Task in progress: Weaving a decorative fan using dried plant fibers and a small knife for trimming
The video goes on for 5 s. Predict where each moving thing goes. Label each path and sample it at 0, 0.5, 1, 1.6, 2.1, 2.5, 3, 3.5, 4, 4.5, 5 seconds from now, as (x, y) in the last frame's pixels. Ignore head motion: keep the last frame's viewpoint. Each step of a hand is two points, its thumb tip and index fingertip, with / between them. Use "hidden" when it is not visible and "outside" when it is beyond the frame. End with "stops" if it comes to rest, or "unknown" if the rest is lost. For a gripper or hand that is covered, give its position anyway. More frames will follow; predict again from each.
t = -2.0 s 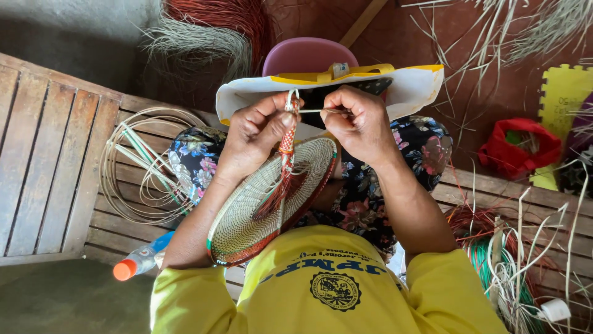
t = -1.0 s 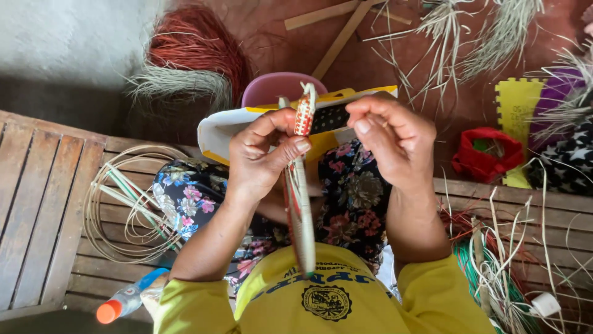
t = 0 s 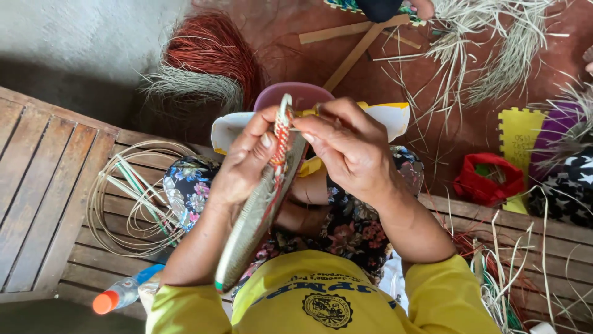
round woven fan with red and white handle: (265, 199) (272, 202) (272, 200) (271, 202) (272, 203) (273, 204) (275, 202) (280, 202) (279, 201) (277, 199) (274, 199)
left hand: (265, 137)/(289, 117) (291, 150)/(297, 116) (284, 150)/(297, 126) (289, 151)/(298, 127) (298, 152)/(308, 133) (299, 151)/(303, 128) (300, 151)/(303, 129) (298, 159)/(284, 150) (293, 160)/(285, 155) (297, 159)/(279, 145) (286, 157)/(279, 155)
right hand: (310, 130)/(294, 121) (309, 136)/(295, 134) (308, 132)/(292, 131) (308, 134)/(295, 133) (307, 139)/(298, 137) (308, 140)/(299, 138) (304, 135)/(298, 134) (307, 139)/(308, 137) (307, 132)/(305, 134) (304, 131)/(304, 133) (301, 127)/(300, 131)

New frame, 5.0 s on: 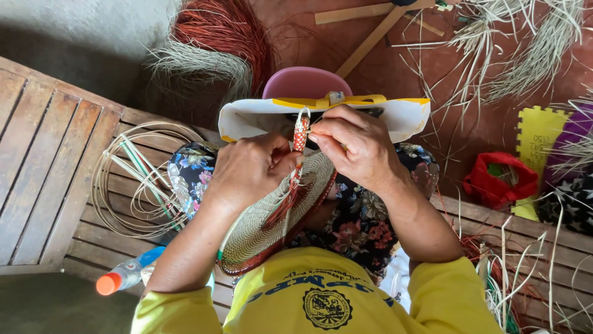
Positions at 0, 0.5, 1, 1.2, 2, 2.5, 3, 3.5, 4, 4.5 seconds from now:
left hand: (295, 157)/(287, 154) (294, 157)/(291, 151) (291, 153)/(287, 154) (288, 137)/(279, 137) (302, 145)/(302, 134) (312, 151)/(304, 151) (314, 155)/(301, 146) (286, 138)/(284, 136) (282, 132)/(280, 132) (288, 134)/(284, 134)
right hand: (314, 128)/(312, 133) (314, 131)/(312, 133) (320, 131)/(323, 125) (319, 132)/(322, 126) (320, 132)/(318, 134) (316, 145)/(310, 121) (314, 140)/(305, 137) (307, 136)/(305, 133) stops

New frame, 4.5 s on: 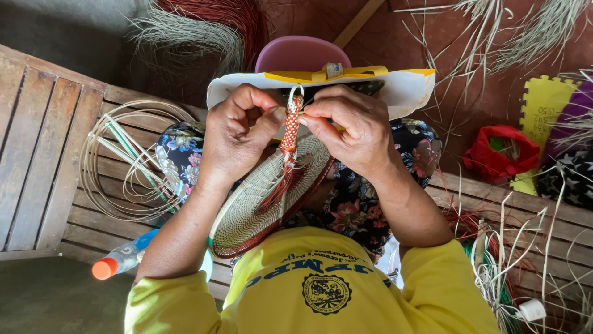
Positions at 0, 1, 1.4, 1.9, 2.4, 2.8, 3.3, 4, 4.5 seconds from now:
round woven fan with red and white handle: (274, 188) (276, 188) (277, 189) (279, 189) (280, 190) (278, 191) (280, 190) (284, 194) (287, 195)
left hand: (282, 112)/(278, 112) (282, 110)/(280, 113) (278, 112)/(276, 116) (280, 110)/(278, 114) (281, 112)/(280, 115) (291, 114)/(293, 117) (283, 118)/(281, 121) (285, 120)/(282, 123) (291, 122)/(288, 126)
right hand: (301, 109)/(303, 112) (303, 110)/(305, 113) (302, 109)/(304, 115) (304, 111)/(308, 115) (305, 112)/(307, 115) (323, 112)/(313, 118) (307, 117)/(310, 115) (310, 114)/(312, 115) (314, 115)/(317, 117)

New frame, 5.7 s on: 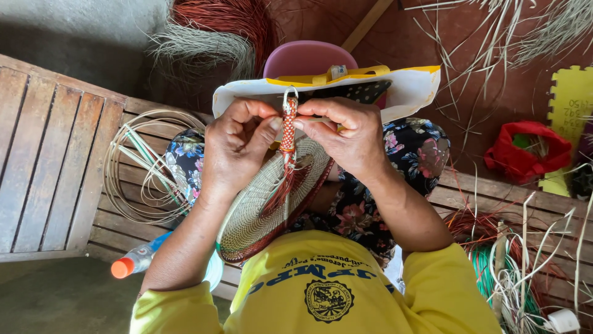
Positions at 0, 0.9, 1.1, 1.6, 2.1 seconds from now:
left hand: (279, 119)/(274, 115) (296, 131)/(287, 101) (298, 135)/(299, 100) (297, 124)/(297, 97) (295, 115)/(305, 106)
right hand: (295, 120)/(297, 109) (302, 108)/(300, 110) (313, 106)/(309, 111) (316, 104)/(318, 110) (314, 108)/(318, 117)

